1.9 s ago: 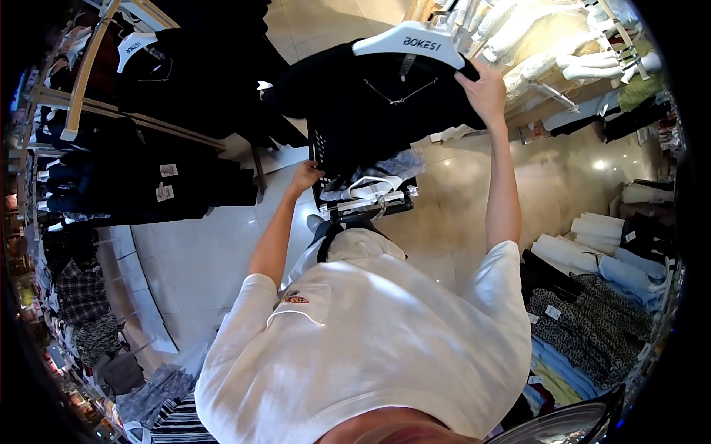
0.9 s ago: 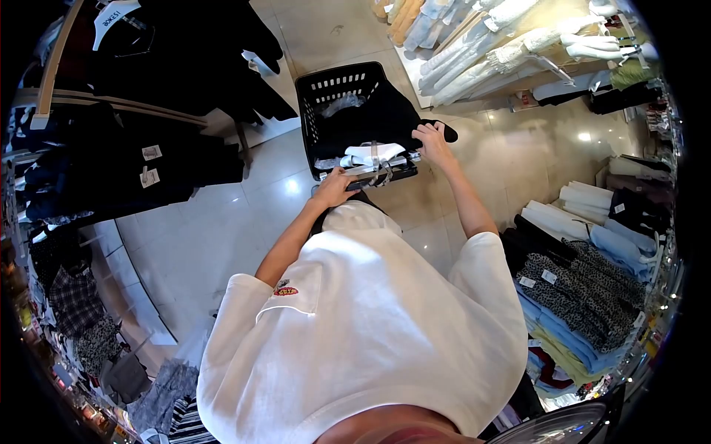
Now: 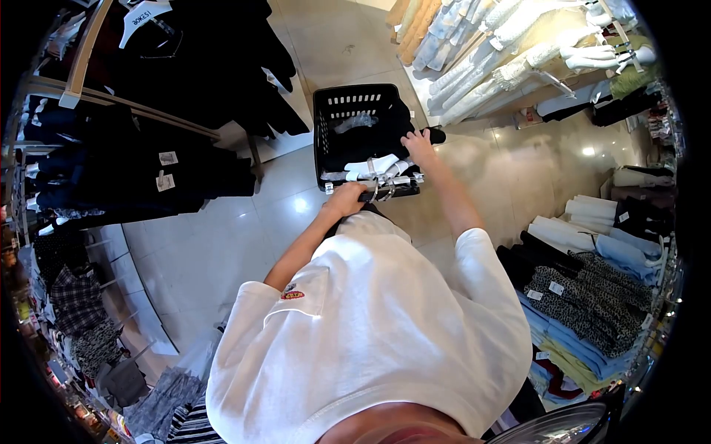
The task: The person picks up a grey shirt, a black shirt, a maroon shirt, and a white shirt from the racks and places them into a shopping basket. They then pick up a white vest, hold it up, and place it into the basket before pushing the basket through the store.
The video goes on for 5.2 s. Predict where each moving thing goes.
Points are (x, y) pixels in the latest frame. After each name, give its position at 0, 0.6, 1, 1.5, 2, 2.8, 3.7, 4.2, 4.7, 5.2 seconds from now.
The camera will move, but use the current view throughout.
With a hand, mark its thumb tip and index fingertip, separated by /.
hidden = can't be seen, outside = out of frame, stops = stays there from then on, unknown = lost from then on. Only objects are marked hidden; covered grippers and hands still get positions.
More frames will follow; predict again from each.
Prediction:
black shirt on white hanger: (375, 142) (276, 60) stops
black shopping basket: (362, 133) (362, 126) (366, 109) (359, 72) (346, 36) outside outside outside outside outside
left hand: (362, 202)/(365, 194) (367, 206)/(365, 199) (360, 191)/(357, 184) (346, 137)/(342, 132) (347, 87)/(343, 83) (352, 32)/(346, 32) outside outside outside outside
right hand: (410, 153)/(404, 143) (392, 200)/(395, 186) (388, 180)/(392, 177) (374, 129)/(378, 127) (371, 82)/(376, 78) (370, 23)/(371, 21) outside outside outside outside

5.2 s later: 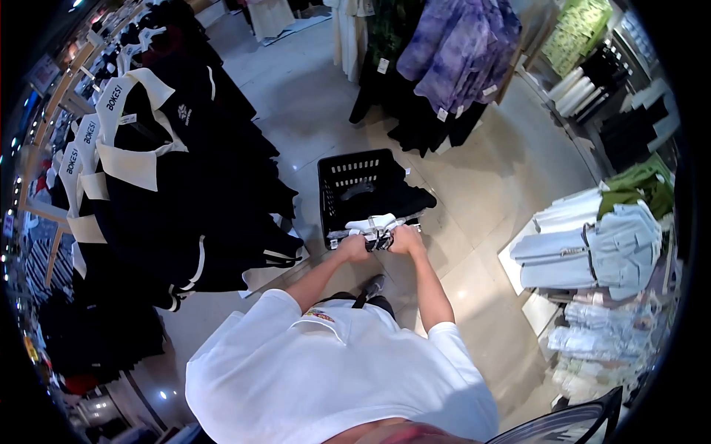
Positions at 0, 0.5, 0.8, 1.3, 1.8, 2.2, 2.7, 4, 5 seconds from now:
black shopping basket: (361, 193) (355, 170) (348, 155) (341, 138) (335, 123) (331, 106) (325, 94) (309, 75) (303, 63)
left hand: (366, 253)/(362, 249) (375, 216)/(367, 213) (374, 191)/(367, 189) (371, 161)/(364, 161) (364, 136)/(359, 137) (355, 114)/(350, 115) (344, 97)/(340, 98) (312, 75)/(311, 75) (302, 62)/(300, 58)
right hand: (392, 244)/(395, 238) (397, 201)/(397, 196) (391, 174)/(392, 171) (386, 147)/(386, 145) (377, 123)/(378, 122) (367, 100)/(367, 100) (358, 83)/(357, 84) (326, 67)/(328, 67) (317, 53)/(320, 54)

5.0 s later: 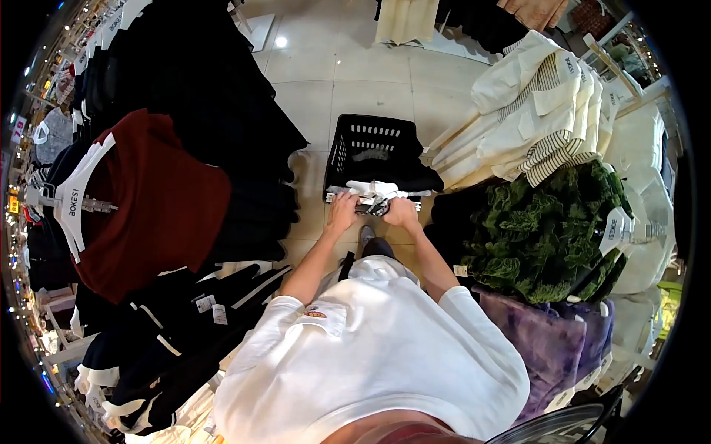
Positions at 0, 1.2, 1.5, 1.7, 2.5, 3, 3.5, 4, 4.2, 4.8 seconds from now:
black shopping basket: (374, 155) (368, 144) (338, 168) stops
maroon shirt with black skirt on white hanger: (156, 209) (156, 209) (156, 209) (156, 209) (146, 218) (156, 215) (155, 213) (212, 219) (224, 218) (239, 203)
left hand: (356, 211)/(357, 202) (327, 205)/(325, 197) (285, 215)/(284, 216) (248, 230)/(249, 234) (95, 282)/(84, 289) (100, 272)/(95, 275) (91, 272)/(86, 274) (145, 271)/(139, 266) (159, 262)/(155, 256) (177, 214)/(171, 215)
right hand: (388, 214)/(392, 210) (389, 194)/(392, 189) (343, 187)/(348, 187) (304, 195)/(310, 196) (111, 162)/(96, 147) (105, 157)/(109, 143) (103, 146)/(109, 132) (187, 159)/(196, 147) (210, 158)/(218, 147) (231, 140)/(234, 126)

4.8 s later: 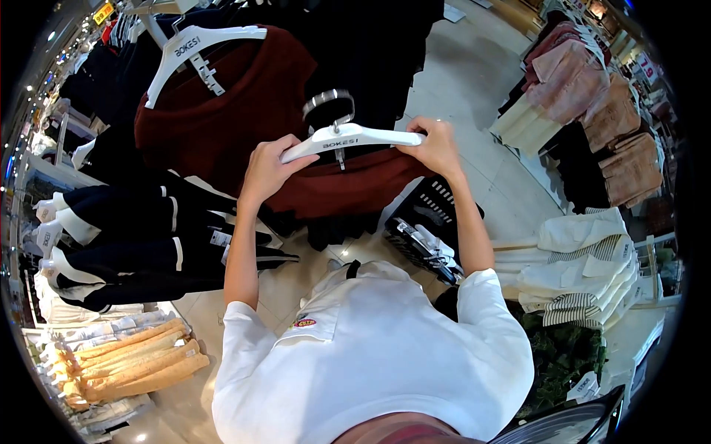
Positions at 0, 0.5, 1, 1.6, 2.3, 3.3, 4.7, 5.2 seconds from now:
maroon shirt with black skirt on white hanger: (342, 186) (335, 188) (325, 192) (318, 172) (326, 152) (298, 158) (448, 156) (464, 151)
left hand: (314, 158)/(302, 152) (300, 161)/(289, 155) (294, 164)/(284, 154) (255, 141)/(248, 127) (246, 77)/(241, 63) (247, 131)/(235, 127) (493, 117)/(482, 106) (519, 128)/(514, 118)
right hand: (403, 140)/(411, 132) (424, 142)/(424, 132) (395, 132)/(393, 126) (395, 212)/(397, 177) (335, 251)/(338, 225) (378, 129)/(375, 126) (492, 178)/(494, 181) (494, 166)/(490, 174)

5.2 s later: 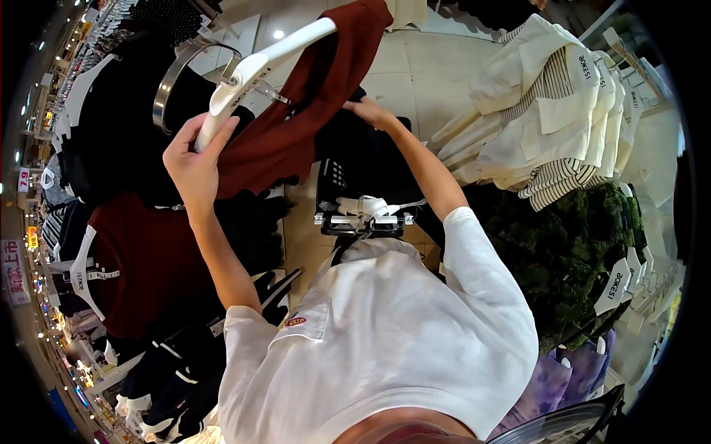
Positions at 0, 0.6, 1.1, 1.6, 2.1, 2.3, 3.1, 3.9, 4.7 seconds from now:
black shopping basket: (361, 178) (361, 178) (361, 178) (361, 178) (361, 164) (361, 164) (363, 160) (364, 151) (383, 117)
maroon shirt with black skirt on white hanger: (291, 124) (335, 162) (346, 186) (357, 177) (364, 177) (364, 175) (364, 175) (428, 70) (428, 70)
left hand: (230, 120)/(218, 116) (292, 150)/(281, 139) (335, 183)/(331, 174) (331, 200)/(329, 184) (354, 246)/(354, 224) (356, 245)/(353, 228) (355, 243)/(349, 231) (342, 230)/(344, 220) (327, 158)/(331, 157)
right hand: (338, 102)/(352, 104) (432, 134)/(432, 126) (394, 189)/(386, 175) (390, 206)/(384, 191) (385, 203)/(376, 194) (386, 198)/(376, 190) (391, 198)/(384, 179) (370, 228)/(377, 224) (353, 176)/(360, 173)

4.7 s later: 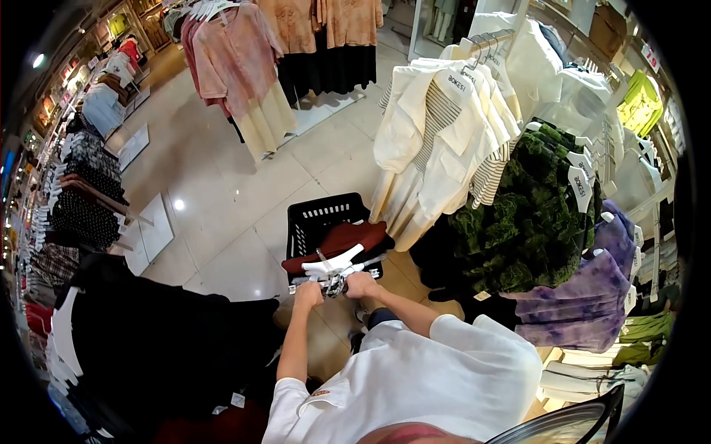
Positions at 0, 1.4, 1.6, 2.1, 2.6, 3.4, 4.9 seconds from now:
black shopping basket: (330, 231) (319, 157) (316, 146) (318, 132) (325, 125) (337, 122) (329, 71)
left hand: (317, 294)/(319, 290) (289, 206)/(291, 203) (286, 193)/(288, 192) (283, 170)/(286, 168) (278, 152)/(280, 152) (278, 141)/(281, 141) (390, 63)/(395, 57)
right hand: (348, 293)/(350, 287) (313, 208)/(317, 206) (308, 195)/(313, 195) (301, 174)/(308, 175) (295, 157)/(301, 158) (302, 146)/(306, 146) (466, 117)/(480, 112)

